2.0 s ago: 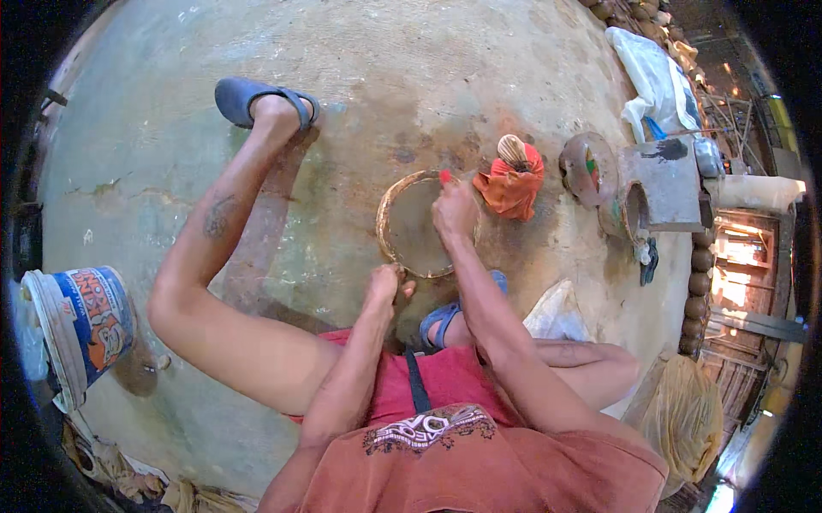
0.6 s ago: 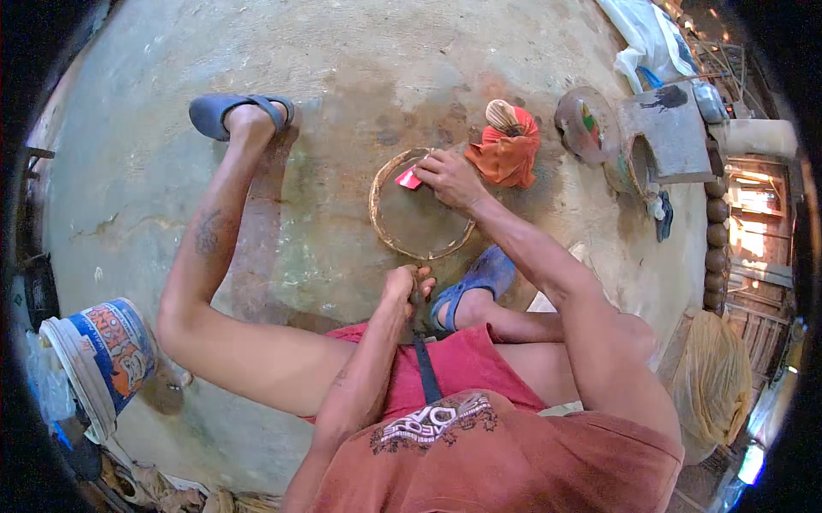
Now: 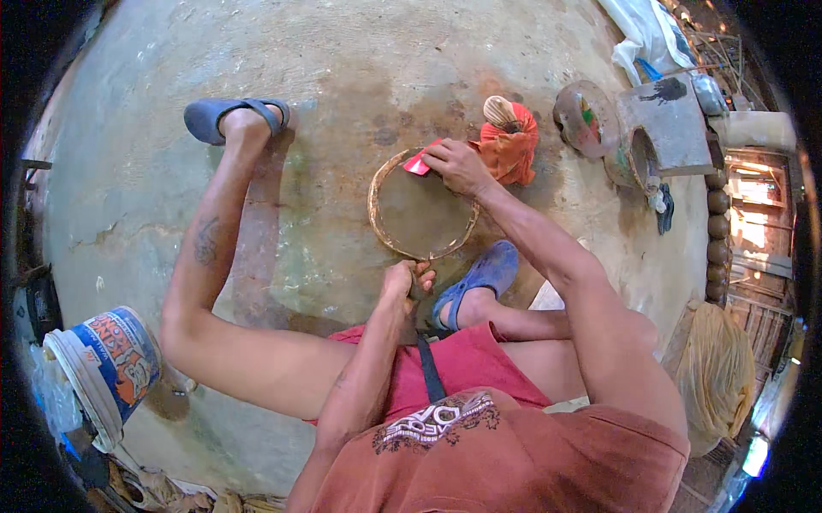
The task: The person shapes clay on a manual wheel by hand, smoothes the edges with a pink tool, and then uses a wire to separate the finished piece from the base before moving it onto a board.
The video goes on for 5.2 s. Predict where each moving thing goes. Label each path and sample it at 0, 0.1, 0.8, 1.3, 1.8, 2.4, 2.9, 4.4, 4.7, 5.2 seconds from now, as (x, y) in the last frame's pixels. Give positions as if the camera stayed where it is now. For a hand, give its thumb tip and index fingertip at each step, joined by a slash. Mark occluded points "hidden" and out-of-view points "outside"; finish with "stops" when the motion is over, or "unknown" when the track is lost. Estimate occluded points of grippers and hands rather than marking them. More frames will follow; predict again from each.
pink plastic scraper: (417, 163) (435, 179) (455, 165) (385, 232) (501, 189) (495, 216) stops
half-round plaster mold piece: (376, 205) (376, 205) (376, 205) (376, 205) (376, 205) (376, 205) (376, 205) (371, 218) (370, 221) (367, 225)
half-round plaster mold piece: (471, 213) (471, 213) (471, 213) (471, 213) (471, 213) (471, 213) (471, 213) (474, 159) (469, 160) (465, 164)
round clay lid: (423, 205) (423, 205) (423, 205) (423, 205) (423, 205) (423, 205) (423, 205) (417, 221) stops
small lump of clay scraps: (417, 282) (417, 283) (395, 281) (399, 278) (369, 265) (726, 298) hidden hidden hidden hidden
left hand: (410, 262)/(422, 262) (408, 263)/(420, 263) (392, 253)/(403, 254) (394, 255)/(405, 256) (354, 237)/(365, 234) (736, 244)/(730, 188) (358, 159)/(353, 151) (393, 176)/(393, 173) stops
right hand: (436, 167)/(423, 157) (455, 185)/(442, 173) (451, 183)/(454, 178) (408, 238)/(395, 225) (506, 199)/(508, 195) (719, 305)/(737, 286) (602, 384)/(608, 387) (432, 171)/(434, 164) stops

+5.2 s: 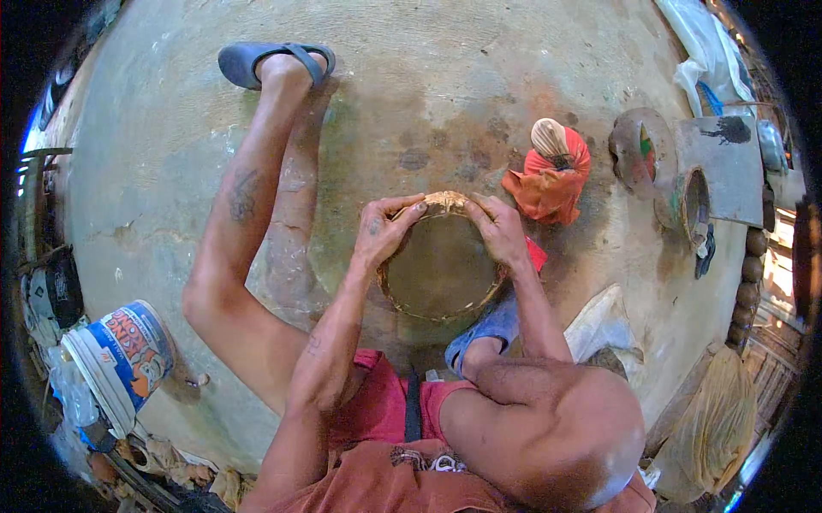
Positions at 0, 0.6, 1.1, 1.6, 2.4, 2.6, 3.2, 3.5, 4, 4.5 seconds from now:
half-round plaster mold piece: (388, 259) (386, 255) (387, 255) (385, 257) (382, 258) (373, 262) (374, 219) (377, 214) (447, 194) hidden
half-round plaster mold piece: (496, 262) (497, 264) (496, 266) (498, 263) (493, 265) (486, 267) (448, 287) (443, 291) (439, 307) (503, 434)
round clay lid: (442, 264) (440, 263) (441, 265) (440, 265) (434, 265) (427, 267) (409, 258) (410, 255) (444, 249) outside
left hand: (422, 207)/(420, 199) (439, 229)/(430, 193) (438, 230)/(433, 196) (439, 226)/(435, 196) (443, 201)/(443, 197) (436, 206)/(439, 200) (385, 199)/(388, 195) (378, 197)/(387, 197) (374, 201)/(390, 203) (139, 253)/(259, 61)
right hand: (467, 205)/(468, 196) (464, 205)/(467, 196) (464, 202)/(467, 196) (468, 205)/(469, 198) (451, 206)/(449, 196) (459, 192)/(463, 193) (470, 258)/(471, 254) (466, 261)/(470, 235) (524, 261)/(522, 225) unknown

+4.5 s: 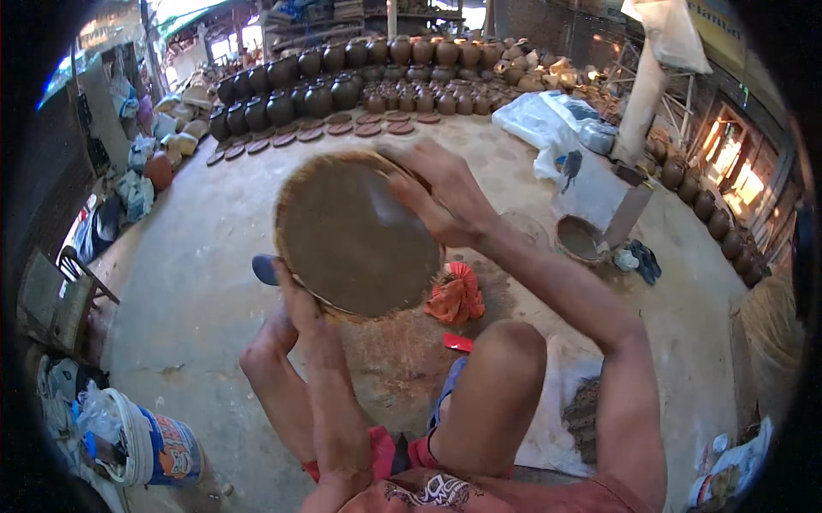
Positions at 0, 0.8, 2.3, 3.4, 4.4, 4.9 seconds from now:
half-round plaster mold piece: (353, 173) (391, 240) (360, 62) (426, 58) (450, 129) (444, 136)
half-round plaster mold piece: (366, 307) (380, 360) (347, 66) (432, 41) (444, 126) (434, 133)
round clay lid: (360, 236) (389, 292) (355, 64) (430, 52) hidden hidden
left hand: (278, 258)/(300, 236) (308, 276)/(331, 279) (305, 89)/(318, 96) (403, 63)/(411, 67) (416, 136)/(430, 146) (415, 141)/(430, 149)
right hand: (395, 180)/(382, 144) (461, 262)/(458, 245) (398, 35)/(400, 47) (449, 46)/(451, 52) (453, 125)/(460, 134) (445, 129)/(457, 136)

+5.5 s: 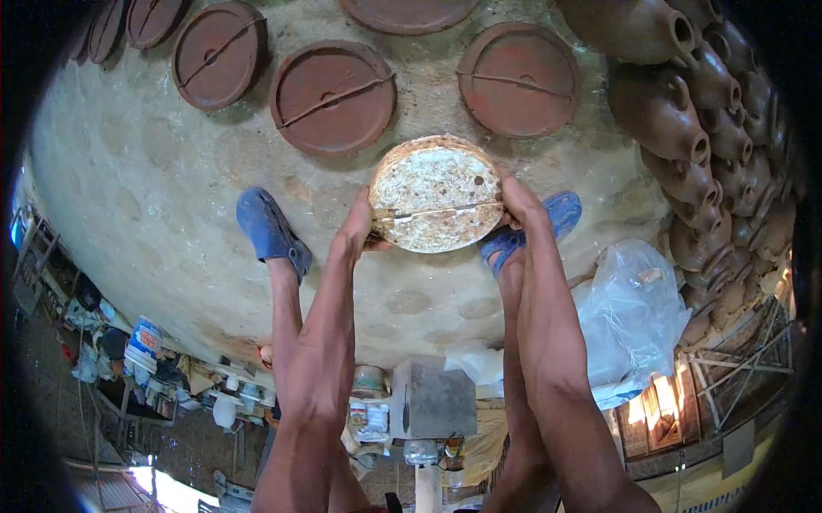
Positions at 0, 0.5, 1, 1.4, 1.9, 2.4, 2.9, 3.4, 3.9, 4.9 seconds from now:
half-round plaster mold piece: (437, 230) (439, 218) (444, 216) (435, 216) (435, 216) (437, 216) (436, 218) (432, 251) (418, 316) (451, 276)
half-round plaster mold piece: (435, 177) (434, 163) stops
left hand: (366, 184)/(394, 206) (365, 167)/(391, 191) (373, 159)/(397, 182) (384, 196)/(380, 196) (392, 198)/(378, 192) (394, 199)/(376, 189) (394, 202)/(373, 184) (383, 237)/(370, 223) (352, 289)/(367, 275) (430, 238)/(468, 222)
right hand: (500, 158)/(495, 196) (503, 149)/(496, 182) (513, 149)/(501, 184) (472, 192)/(494, 180) (475, 198)/(505, 182) (475, 199)/(505, 185) (475, 203)/(507, 190) (469, 253)/(503, 241) (459, 345)/(503, 310) (443, 305)/(445, 303)

